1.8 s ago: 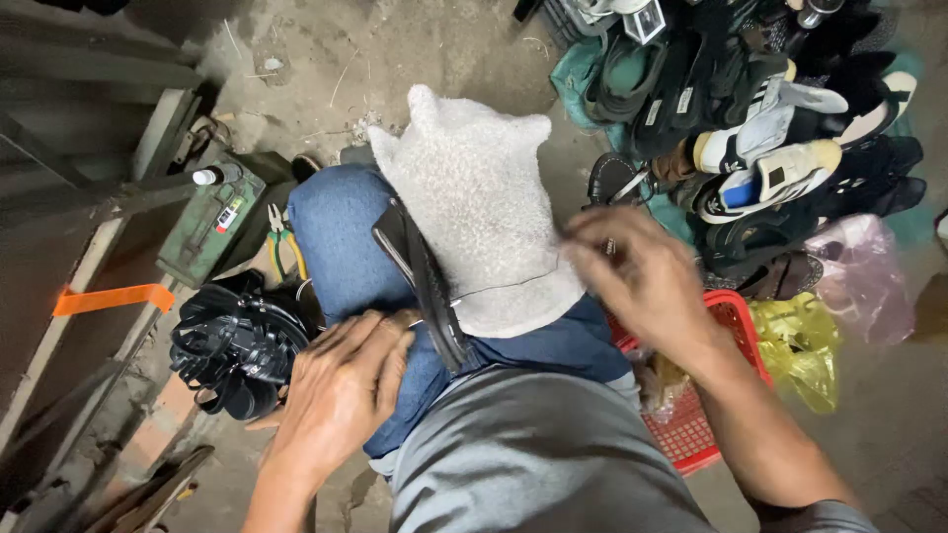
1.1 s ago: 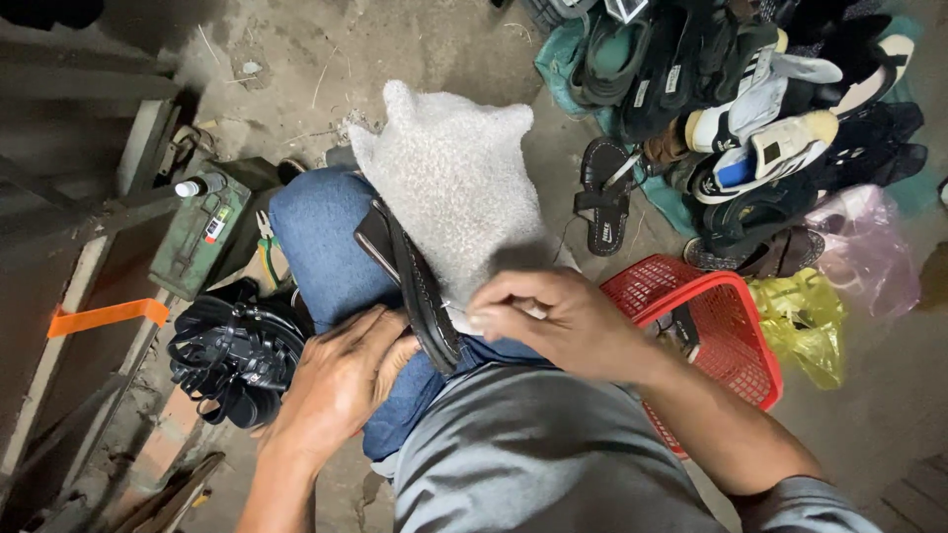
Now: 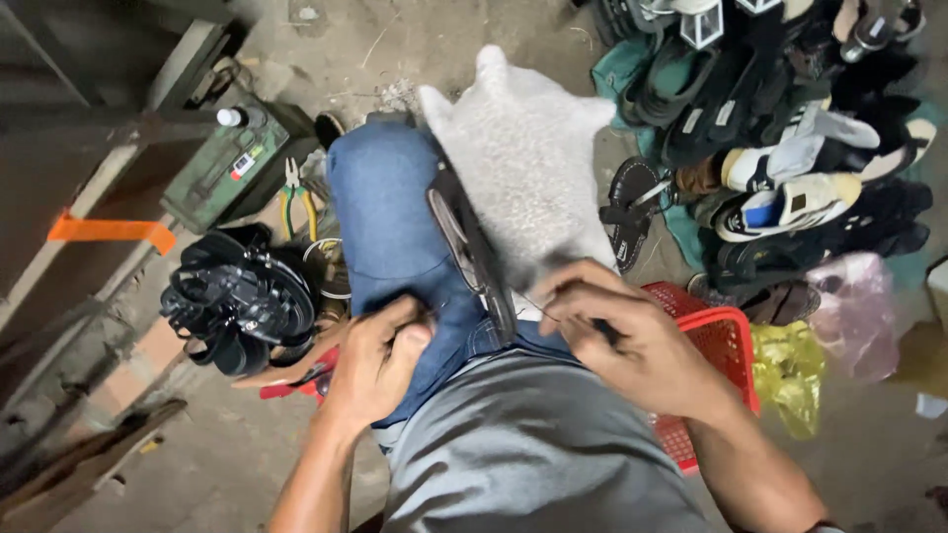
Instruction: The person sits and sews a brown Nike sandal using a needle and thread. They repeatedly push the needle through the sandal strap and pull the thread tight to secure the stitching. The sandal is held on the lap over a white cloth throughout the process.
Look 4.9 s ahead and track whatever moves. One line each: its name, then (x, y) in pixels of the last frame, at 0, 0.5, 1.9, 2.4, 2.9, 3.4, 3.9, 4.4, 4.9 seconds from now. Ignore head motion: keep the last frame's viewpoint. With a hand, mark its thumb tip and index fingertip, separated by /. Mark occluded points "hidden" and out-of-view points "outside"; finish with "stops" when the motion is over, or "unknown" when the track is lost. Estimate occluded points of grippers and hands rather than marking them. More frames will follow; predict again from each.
brown Nike sandal: (474, 255) (485, 247) (501, 235) (501, 234) (501, 236) (503, 231) (502, 230) (494, 224) (494, 221)
sewing awl needle: (427, 315) hidden (471, 293) (473, 289) (480, 307) (488, 265) (463, 291) stops
dark sewing thread: (527, 302) (388, 282) (388, 283) (389, 283) (387, 284) (390, 282) (383, 285) stops
left hand: (421, 330)/(410, 351) (429, 312)/(457, 347) (502, 280)/(504, 263) (507, 277)/(495, 257) (522, 302)/(529, 293) (535, 280)/(544, 270) (501, 275)/(506, 267) (499, 267)/(509, 267) (496, 263)/(507, 257)
right hand: (567, 325)/(544, 341) (527, 319)/(537, 257) (569, 280)/(593, 288) (570, 278)/(590, 286) (568, 281)/(585, 286) (566, 283)/(583, 290) (583, 267)/(567, 250) (539, 269)/(525, 247) (533, 260)/(528, 250)

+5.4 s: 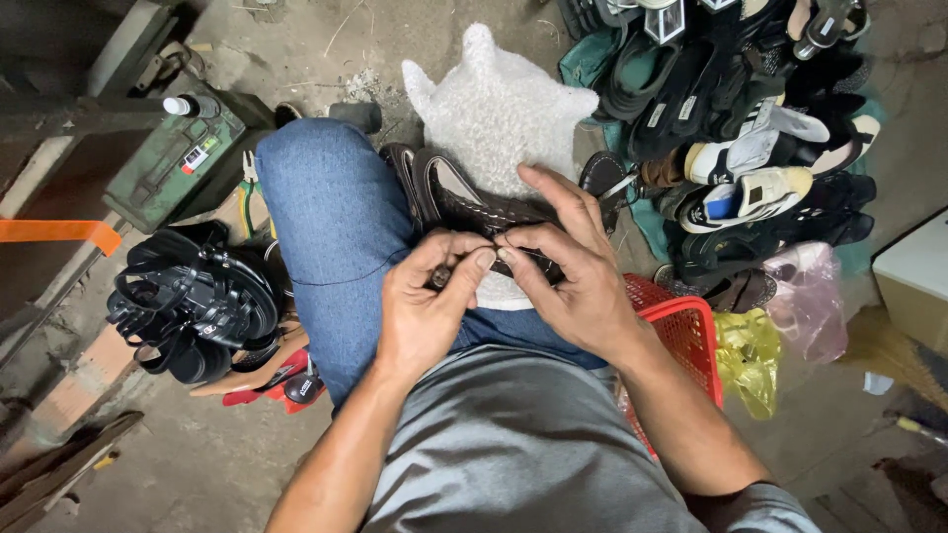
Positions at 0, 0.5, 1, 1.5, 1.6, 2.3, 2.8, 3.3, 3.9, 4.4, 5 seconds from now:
brown Nike sandal: (467, 212) (474, 210) (475, 215) (475, 214) (475, 212) (476, 213) (477, 214) (475, 213) (474, 214) (471, 230) (460, 240)
sewing awl needle: (441, 275) (478, 257) (476, 271) (484, 262) (484, 262) (488, 273) (489, 267) (483, 270) (457, 283) (112, 378) (465, 333)
dark sewing thread: (344, 281) (355, 279) (346, 278) (346, 278) (346, 277) (349, 278) (350, 277) (348, 278) (347, 276) (561, 204) (349, 285)
left hand: (490, 255)/(490, 246) (511, 269)/(525, 277) (486, 248)/(479, 272) (482, 243)/(489, 241) (485, 241)/(489, 241) (486, 245)/(485, 218) (484, 248)/(487, 240) (482, 245)/(492, 241) (489, 275)/(499, 276) (144, 332)/(109, 315) (460, 319)/(474, 282)
right hand: (508, 252)/(502, 245) (535, 240)/(534, 190) (525, 242)/(563, 158) (529, 244)/(564, 158) (528, 243)/(574, 156) (527, 241)/(583, 152) (527, 243)/(589, 152) (529, 241)/(588, 153) (526, 244)/(589, 155) (505, 271)/(589, 174) (588, 214)/(543, 195)

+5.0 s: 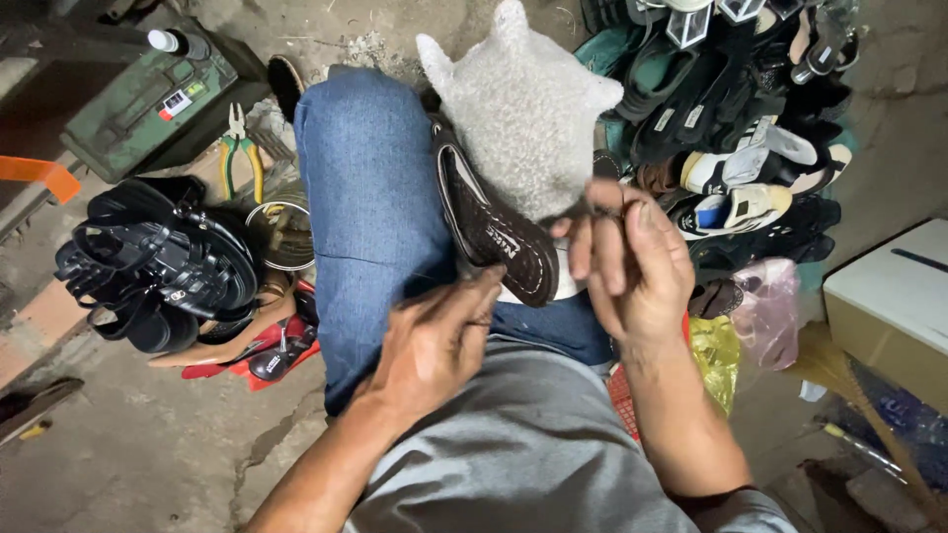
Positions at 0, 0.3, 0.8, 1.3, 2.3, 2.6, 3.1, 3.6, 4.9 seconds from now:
brown Nike sandal: (489, 225) (494, 224) (506, 205) (511, 213) (520, 196) (521, 197) (516, 215) (502, 226) (464, 214)
sewing awl needle: (486, 321) (504, 325) (549, 316) (563, 320) (572, 243) (570, 242) (535, 255) (520, 261) (463, 256)
dark sewing thread: (385, 262) (576, 235) (370, 260) (379, 262) (390, 256) (393, 255) (394, 254) (394, 254) (518, 271)
left hand: (480, 307)/(500, 269) (505, 297)/(521, 266) (537, 283)/(548, 247) (540, 292)/(552, 260) (545, 293)/(568, 243) (541, 293)/(567, 243) (493, 317)/(528, 260) (489, 326)/(519, 257) (468, 283)/(450, 257)
right hand: (635, 211)/(590, 186) (809, 177)/(779, 157) (608, 276)/(609, 285) (644, 285)/(641, 321) (608, 250)/(589, 273) (605, 250)/(590, 274) (564, 278)/(576, 264) (538, 290)/(557, 277) (550, 292)/(537, 292)

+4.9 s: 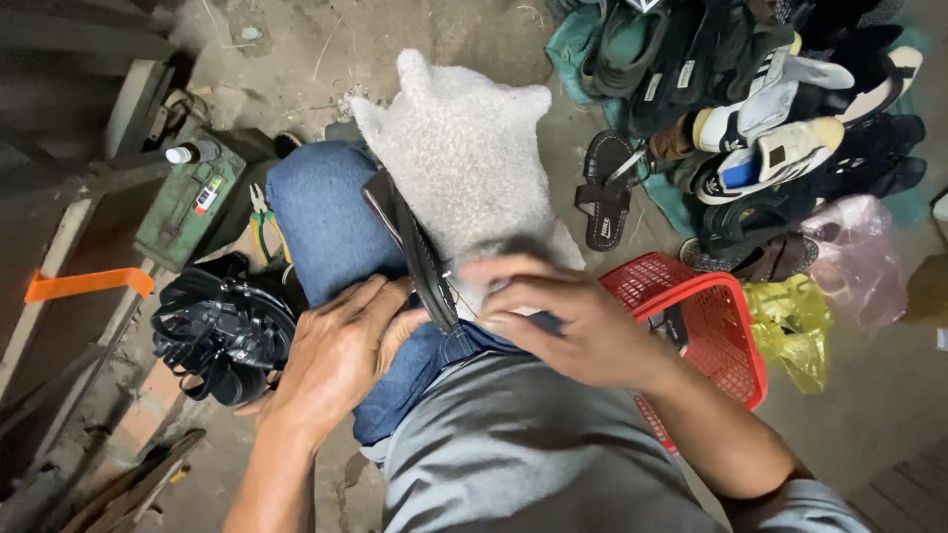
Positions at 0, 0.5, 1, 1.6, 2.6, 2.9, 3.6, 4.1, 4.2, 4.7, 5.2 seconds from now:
brown Nike sandal: (415, 255) (413, 253) (416, 255) (395, 269) (422, 241) (436, 239) (446, 230) (452, 228) (459, 236) (470, 236) (469, 239)
sewing awl needle: (422, 293) (416, 289) (347, 338) (389, 318) (396, 321) (415, 315) (356, 329) (246, 362) (379, 339) (501, 306) (521, 306)
dark sewing thread: (467, 301) (551, 254) (393, 308) (336, 319) (304, 322) (312, 319) (409, 294) (351, 292) (382, 279) (321, 314) (357, 305)
left hand: (427, 319)/(414, 295) (428, 318)/(410, 297) (386, 352)/(339, 366) (367, 325)/(389, 351) (440, 306)/(445, 306) (440, 290)/(432, 318) (381, 333)/(390, 341) (270, 336)/(256, 318) (390, 329)/(371, 287) (490, 316)/(508, 298) (504, 321)/(523, 276)
right hand: (490, 319)/(481, 321) (466, 306)/(445, 268) (480, 301)/(455, 301) (431, 333)/(427, 291) (474, 282)/(473, 266) (484, 281)/(498, 241) (503, 262)/(557, 280) (517, 261)/(565, 288) (522, 266)/(573, 298) (545, 280)/(586, 297) (773, 151)/(743, 216)

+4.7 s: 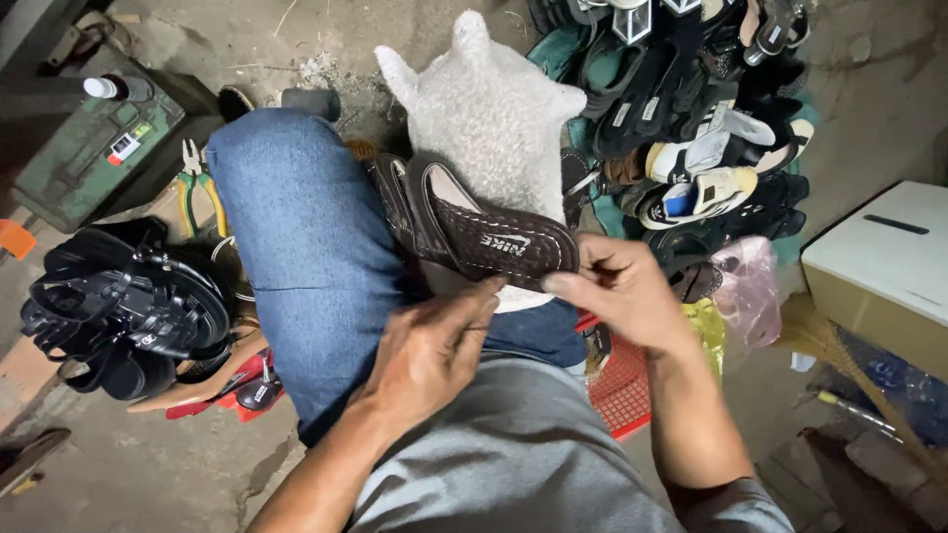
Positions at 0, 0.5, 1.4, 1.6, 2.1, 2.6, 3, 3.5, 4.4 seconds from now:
brown Nike sandal: (474, 227) (477, 229) (471, 219) (468, 216) (473, 221) (484, 222) (485, 222) (484, 222) (423, 207)
sewing awl needle: (501, 301) (525, 302) (523, 286) (503, 269) (535, 264) (541, 266) (535, 265) (518, 271) hidden
dark sewing thread: (326, 292) (375, 284) (377, 286) (377, 286) (377, 286) (377, 286) (377, 286) (377, 286) hidden
left hand: (487, 310)/(508, 293) (503, 316)/(532, 272) (513, 301)/(535, 266) (480, 315)/(494, 239) (509, 323)/(527, 273) (516, 319)/(535, 274) (509, 322)/(528, 273) (490, 328)/(516, 278) (426, 269)/(456, 235)
right hand: (544, 279)/(582, 298) (758, 184)/(726, 238) (558, 271)/(559, 295) (584, 253)/(567, 287) (575, 255)/(559, 285) (562, 269)/(558, 289) (560, 269)/(554, 292) (545, 281)/(533, 267) (440, 248)/(468, 244)

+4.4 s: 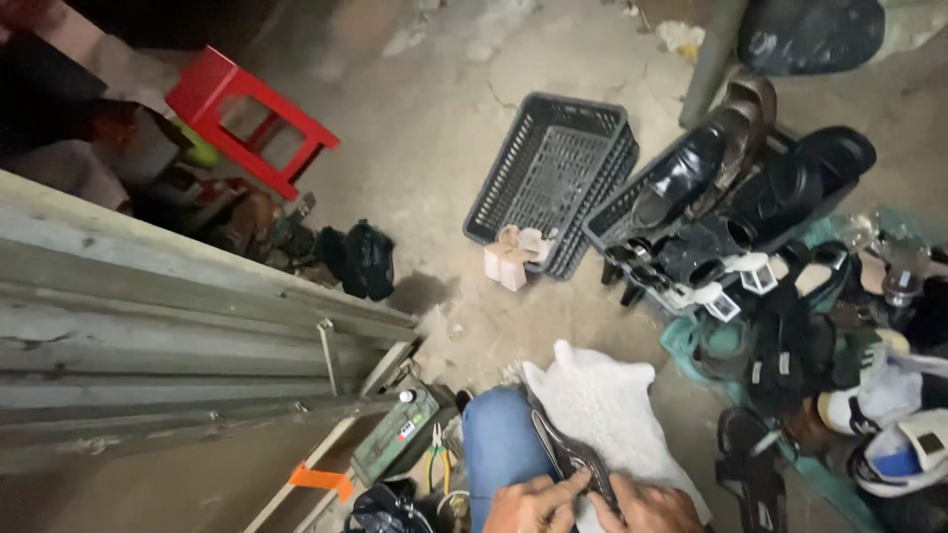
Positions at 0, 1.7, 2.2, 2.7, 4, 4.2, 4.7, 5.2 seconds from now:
brown Nike sandal: (570, 456) (547, 470) (544, 450) (554, 473) (573, 452) stops
right hand: (595, 498)/(622, 496) (583, 509)/(568, 491) (588, 520)/(583, 501) outside/(553, 478) (622, 487)/(658, 500) (623, 487)/(662, 501) (625, 485)/(654, 499) (628, 485)/(656, 495)

